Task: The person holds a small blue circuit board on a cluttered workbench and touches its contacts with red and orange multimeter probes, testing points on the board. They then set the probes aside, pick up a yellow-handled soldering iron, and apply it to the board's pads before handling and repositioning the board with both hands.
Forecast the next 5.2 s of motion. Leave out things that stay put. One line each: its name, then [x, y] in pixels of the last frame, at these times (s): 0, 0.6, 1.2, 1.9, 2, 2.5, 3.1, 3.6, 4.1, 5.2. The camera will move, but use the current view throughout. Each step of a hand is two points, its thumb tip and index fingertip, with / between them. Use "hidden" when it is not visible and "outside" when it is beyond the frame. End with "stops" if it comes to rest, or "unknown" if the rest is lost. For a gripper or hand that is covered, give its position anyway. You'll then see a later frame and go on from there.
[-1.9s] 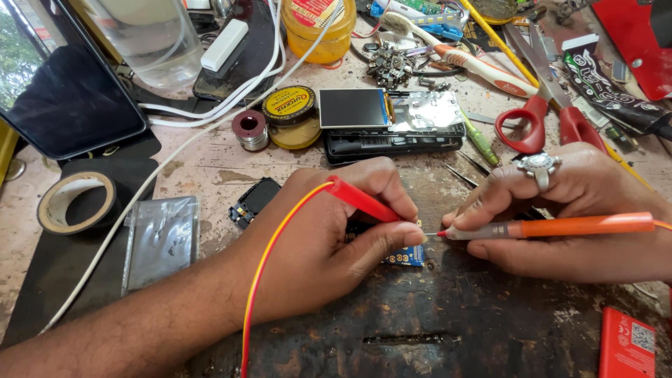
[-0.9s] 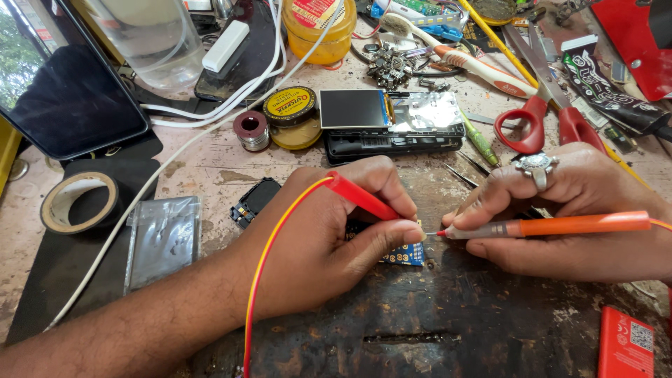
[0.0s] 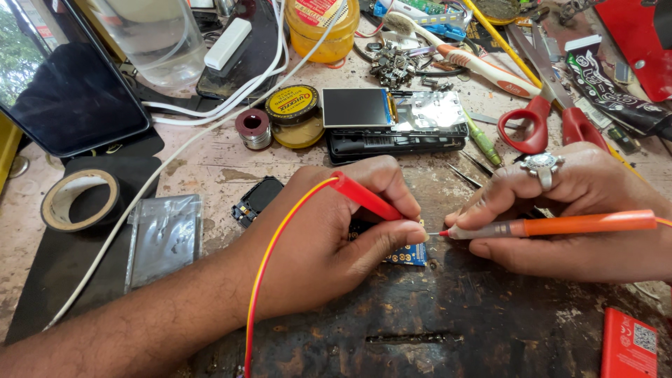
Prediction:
red test probe: [371, 200] [369, 215] [344, 204] [348, 201] [347, 202] [347, 204] [346, 212] [343, 218] stops
orange test probe with indicator light: [548, 226] [544, 236] [512, 228] [506, 228] [505, 229] [510, 235] [515, 278] [518, 288] [519, 286] [526, 280]
left hand: [421, 236]/[406, 222] [418, 254]/[403, 237] [392, 240]/[379, 227] [395, 235]/[381, 222] [394, 236]/[380, 222] [391, 236]/[378, 225] [393, 244]/[379, 230] [391, 249]/[377, 233] stops
right hand: [489, 250]/[479, 237] [479, 262]/[473, 248] [459, 250]/[455, 235] [461, 254]/[447, 239] [459, 253]/[447, 238] [461, 260]/[450, 242] [446, 275]/[459, 254] [447, 283]/[458, 260] [440, 276]/[456, 260] [447, 278]/[457, 257]

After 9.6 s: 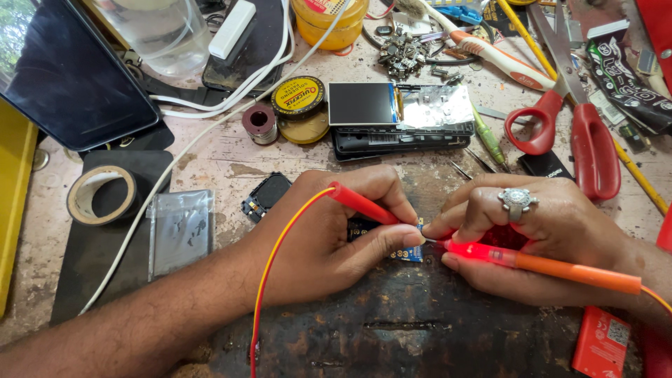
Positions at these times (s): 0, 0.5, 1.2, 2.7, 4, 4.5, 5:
red test probe: [366, 205] [367, 204] [365, 204] [367, 205] [361, 228] [356, 234] [359, 239]
orange test probe with indicator light: [537, 264] [538, 263] [535, 263] [537, 265] [530, 278] stops
left hand: [416, 241]/[400, 227] [415, 239]/[399, 228] [416, 240]/[399, 227] [415, 243]/[400, 228] [407, 253]/[403, 235] [401, 256]/[402, 240] [406, 259]/[405, 240]

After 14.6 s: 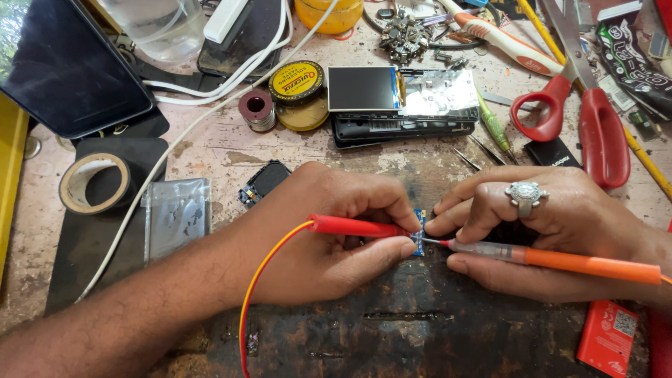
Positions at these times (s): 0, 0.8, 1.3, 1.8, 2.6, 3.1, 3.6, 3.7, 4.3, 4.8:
red test probe: [358, 227] [359, 227] [369, 215] [375, 218] [367, 233] [369, 231] [370, 231] [366, 232] stops
orange test probe with indicator light: [549, 258] [549, 259] [532, 246] [526, 323] [528, 294] [522, 293] [518, 291] [516, 292] [510, 299] [509, 303]
left hand: [409, 258]/[405, 238] [408, 258]/[403, 242] [406, 243]/[404, 226] [413, 241]/[407, 225] [409, 254]/[408, 234] [409, 252]/[410, 232] [407, 255]/[407, 232] [407, 253]/[407, 234] [402, 250]/[405, 231] [403, 252]/[403, 230]
right hand: [464, 266]/[477, 247] [462, 266]/[477, 250] [458, 255]/[470, 238] [455, 275]/[471, 262] [445, 266]/[457, 253] [441, 266]/[454, 250] [438, 265]/[453, 251] [438, 265]/[453, 251] [433, 260]/[453, 255] [432, 261]/[459, 259]

